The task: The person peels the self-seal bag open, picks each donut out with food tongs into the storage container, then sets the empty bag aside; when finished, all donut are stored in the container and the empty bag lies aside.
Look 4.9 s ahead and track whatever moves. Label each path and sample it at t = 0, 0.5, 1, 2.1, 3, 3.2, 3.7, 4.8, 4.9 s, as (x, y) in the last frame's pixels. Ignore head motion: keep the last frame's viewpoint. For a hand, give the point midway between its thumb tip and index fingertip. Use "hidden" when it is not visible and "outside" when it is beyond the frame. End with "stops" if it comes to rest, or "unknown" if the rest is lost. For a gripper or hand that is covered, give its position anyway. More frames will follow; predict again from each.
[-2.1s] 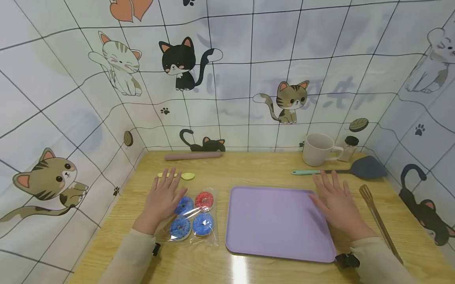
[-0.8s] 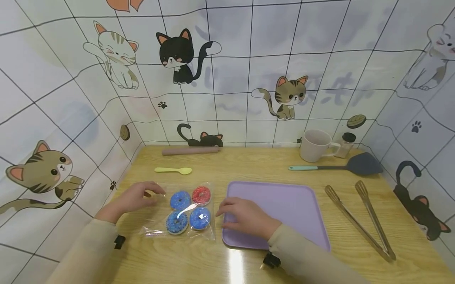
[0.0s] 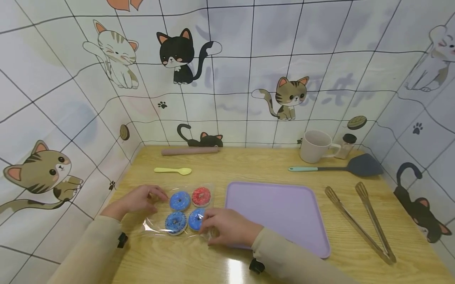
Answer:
right hand: (206, 241) (209, 239) (211, 235) (221, 227) (208, 217) (208, 217) (216, 214) (213, 203) (211, 203)

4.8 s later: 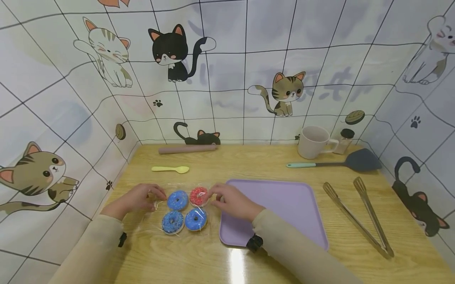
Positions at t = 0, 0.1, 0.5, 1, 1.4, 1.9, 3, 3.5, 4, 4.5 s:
left hand: (163, 205) (163, 205) (164, 205) (163, 206) (163, 205) (164, 205) (166, 205) (167, 204) (181, 204) (183, 207)
right hand: (210, 202) (208, 201) (205, 202) (211, 201) (214, 202) (219, 203) (233, 210) (226, 207) (221, 215) (224, 217)

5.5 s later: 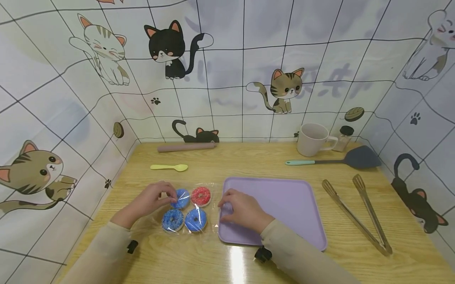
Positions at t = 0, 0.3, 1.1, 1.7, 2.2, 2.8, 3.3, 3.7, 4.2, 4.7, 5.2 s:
left hand: (179, 201) (177, 199) (177, 199) (178, 198) (175, 198) stops
right hand: (222, 215) (222, 215) (219, 207) (216, 211) (218, 207) (221, 215) (217, 204) (211, 201) (219, 197) (267, 195) (317, 197)

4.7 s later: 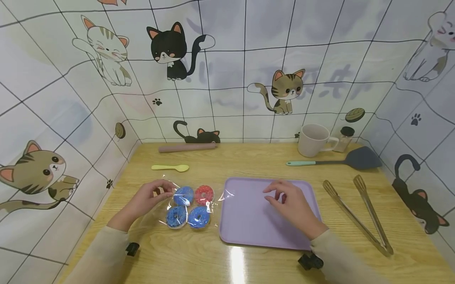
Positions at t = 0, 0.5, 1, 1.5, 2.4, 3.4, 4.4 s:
metal food tongs: (363, 218) (363, 218) (363, 218) (363, 217) (359, 206) (288, 211) (246, 202)
right hand: (268, 196) (318, 198) (349, 200) (365, 208) (362, 204) (290, 213) (246, 204)

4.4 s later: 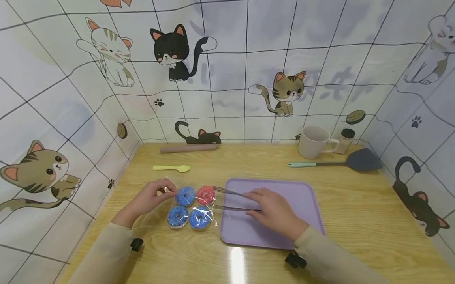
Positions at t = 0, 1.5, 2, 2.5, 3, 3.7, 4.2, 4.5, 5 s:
metal food tongs: (247, 203) (241, 203) (250, 205) (264, 212) (283, 215) (312, 208) (333, 206) (336, 208) (327, 204)
red sprinkled donut: (205, 195) (203, 196) (212, 197) (225, 203) (244, 203) (272, 195) (290, 191) (294, 194) (293, 194)
right hand: (247, 204) (239, 204) (250, 206) (267, 214) (288, 217) (317, 211) (336, 208) (340, 210) (330, 207)

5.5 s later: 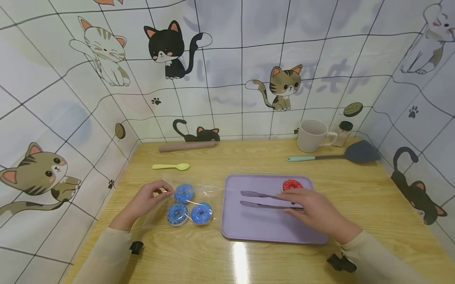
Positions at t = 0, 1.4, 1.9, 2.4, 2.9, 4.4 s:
metal food tongs: (280, 203) (240, 206) (241, 205) (252, 204) (274, 204) (292, 195)
blue sprinkled donut: (201, 213) (201, 213) (202, 210) (212, 205) (233, 202) (251, 187)
right hand: (283, 205) (240, 207) (242, 206) (256, 205) (278, 207) (291, 196)

